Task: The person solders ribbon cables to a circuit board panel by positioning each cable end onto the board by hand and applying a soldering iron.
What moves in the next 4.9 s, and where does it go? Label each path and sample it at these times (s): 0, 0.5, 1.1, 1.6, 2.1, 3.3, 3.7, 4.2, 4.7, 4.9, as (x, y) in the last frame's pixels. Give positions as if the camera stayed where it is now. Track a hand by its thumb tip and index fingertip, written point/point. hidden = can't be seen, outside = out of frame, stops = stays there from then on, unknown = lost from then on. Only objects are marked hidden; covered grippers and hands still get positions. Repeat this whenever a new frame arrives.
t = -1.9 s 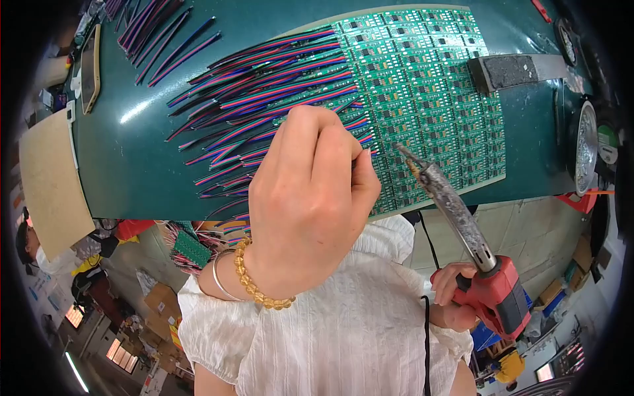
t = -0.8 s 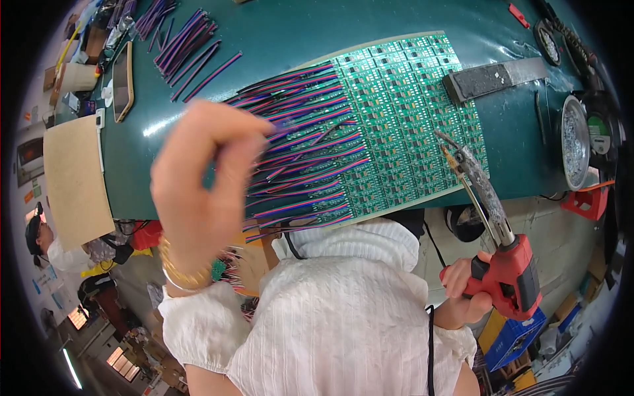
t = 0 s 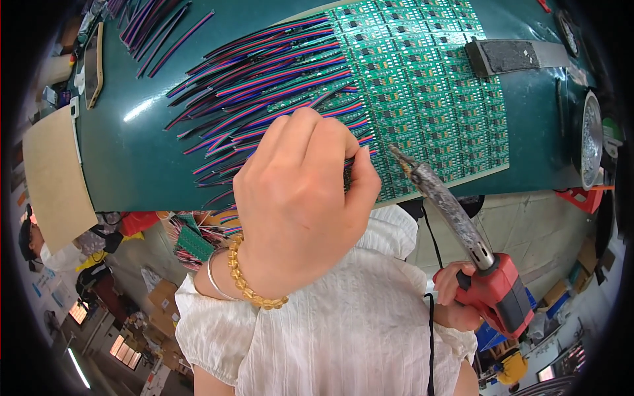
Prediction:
red soldering gun: (483, 263) (476, 265) (478, 271) (478, 269) (484, 268) (506, 245) (505, 238) (515, 260) (494, 277) (477, 271)
multicolored ribbon cable: (180, 43) (180, 43) (180, 43) (180, 43) (180, 43) (180, 43) (205, 25) (381, 191) (373, 169) (369, 165)
left hand: (344, 150)/(340, 156) (343, 151)/(340, 156) (346, 151)/(344, 155) (348, 155)/(344, 155) (347, 156)/(346, 157) (337, 146)/(321, 141) (201, 30)/(196, 25) (351, 185)/(353, 187) (351, 168)/(349, 173) (352, 168)/(350, 172)
right hand: (472, 340)/(458, 262) (449, 331)/(447, 292) (451, 329)/(453, 287) (434, 329)/(447, 297) (433, 326)/(438, 290) (476, 320)/(475, 241) (486, 306)/(484, 233) (484, 324)/(489, 246) (460, 324)/(457, 275) (443, 323)/(441, 295)

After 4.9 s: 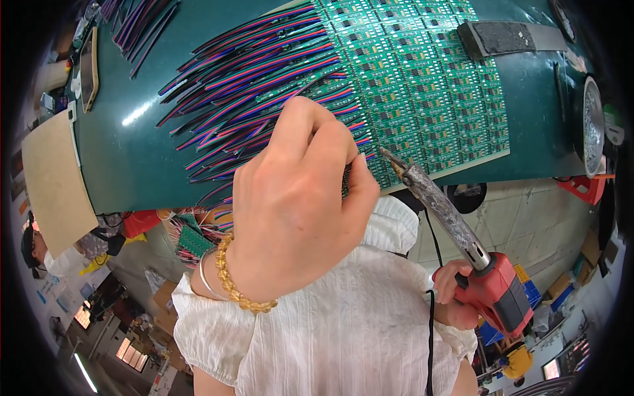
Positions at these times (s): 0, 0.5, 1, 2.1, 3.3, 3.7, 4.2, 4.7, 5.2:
red soldering gun: (480, 263) (475, 269) (477, 267) (486, 270) (489, 255) (512, 237) (511, 239) (518, 257) (491, 273)
multicolored ribbon cable: (155, 40) (155, 40) (155, 40) (155, 40) (155, 40) (155, 40) (182, 20) (363, 174) (369, 168)
left hand: (346, 158)/(343, 161) (343, 158)/(343, 162) (347, 156)/(342, 161) (347, 156)/(342, 160) (342, 154)/(336, 158) (212, 51)/(198, 53) (178, 42)/(175, 35) (347, 178)/(344, 177) (347, 172)/(348, 173)
right hand: (447, 317)/(444, 288) (444, 333)/(447, 298) (444, 335)/(447, 296) (446, 328)/(449, 295) (463, 314)/(449, 283) (491, 308)/(485, 234) (490, 307)/(486, 238) (486, 336)/(489, 252) (454, 322)/(455, 291)

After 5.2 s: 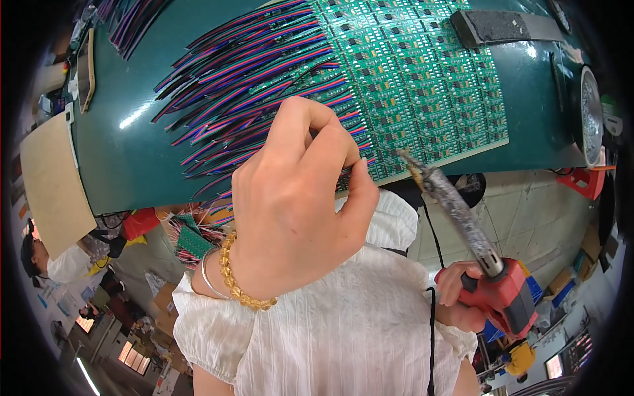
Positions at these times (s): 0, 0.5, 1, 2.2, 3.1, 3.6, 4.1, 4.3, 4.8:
red soldering gun: (493, 268) (476, 266) (479, 268) (482, 268) (486, 268) (554, 258) hidden (585, 282) (484, 257)
left hand: (343, 166)/(344, 167) (346, 167)/(348, 168) (343, 165)/(340, 168) (343, 167)/(345, 165) (341, 166)/(344, 162) (341, 161)/(340, 160) (358, 162)/(346, 156) (361, 159)/(349, 153) (345, 157)/(348, 155)
right hand: (457, 319)/(457, 287) (452, 323)/(449, 288) (452, 336)/(448, 296) (452, 340)/(454, 290) (475, 314)/(468, 280) (509, 319)/(514, 253) unknown

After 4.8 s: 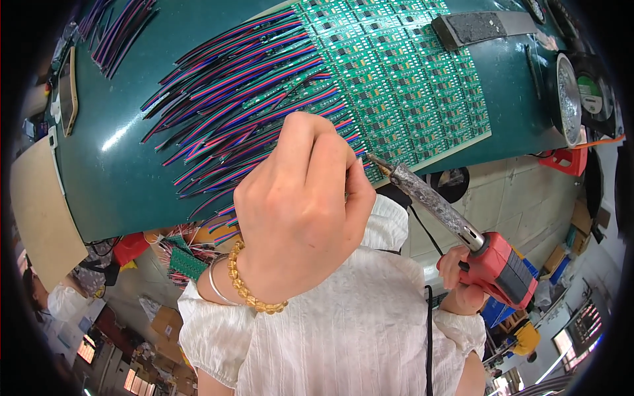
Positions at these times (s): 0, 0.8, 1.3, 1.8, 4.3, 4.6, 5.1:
red soldering gun: (477, 245) (509, 217) (513, 209) (517, 234) (481, 263) (476, 262) (480, 256)
multicolored ribbon cable: hidden hidden (156, 21) (369, 187) hidden (375, 179) (377, 177)
left hand: (338, 164)/(343, 162) (342, 167)/(331, 166) (150, 30)/(149, 27) (353, 191)/(350, 192) unknown
right hand: (478, 286)/(462, 264) (497, 289)/(477, 214) (502, 274)/(486, 211) (500, 298)/(485, 230) (458, 322)/(445, 288) (459, 320)/(443, 280) (457, 316)/(449, 283)

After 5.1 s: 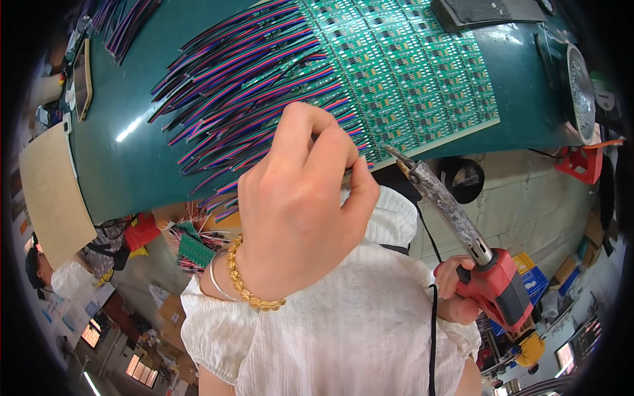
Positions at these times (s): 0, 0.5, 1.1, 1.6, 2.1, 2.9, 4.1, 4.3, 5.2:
red soldering gun: (483, 259) (586, 179) (528, 259) (475, 258) (488, 259) (495, 263) (468, 264) (478, 269) (528, 188)
multicolored ribbon cable: (368, 163) (336, 178) (360, 167) (362, 167) (360, 167) (358, 165) (356, 163) (363, 163) (285, 205)
left hand: (344, 165)/(347, 167) (320, 174)/(313, 172) (342, 169)/(338, 168) (340, 165)/(341, 168) (336, 163)/(336, 166) (337, 165)/(336, 170) (338, 166)/(333, 170) (341, 165)/(336, 169) (155, 50)/(145, 49)
right hand: (453, 322)/(450, 286) (567, 227)/(572, 208) (496, 320)/(499, 252) (450, 321)/(443, 280) (463, 324)/(451, 287) (459, 323)/(450, 291) (435, 323)/(439, 291) (447, 333)/(446, 294) (513, 271)/(502, 192)

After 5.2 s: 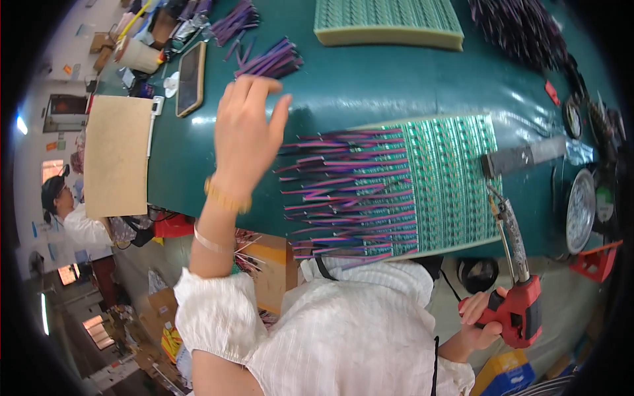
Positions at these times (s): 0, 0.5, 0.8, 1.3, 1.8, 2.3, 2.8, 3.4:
red soldering gun: (520, 281) (520, 261) (520, 258) (526, 245) (512, 247) (500, 244) (506, 248) (505, 258)
multicolored ribbon cable: hidden (300, 70) (328, 79) (406, 131) (405, 137) (409, 135) stops
left hand: (290, 106)/(282, 100) (289, 81)/(290, 76) (316, 84)/(322, 77) (411, 132)/(402, 127) (403, 139)/(397, 130) stops
right hand: (496, 337)/(502, 282) (500, 316)/(503, 262) (499, 315)/(502, 259) (505, 306)/(505, 248) (502, 323)/(496, 250) (481, 304)/(474, 288) (486, 321)/(487, 256) (481, 313)/(480, 288)

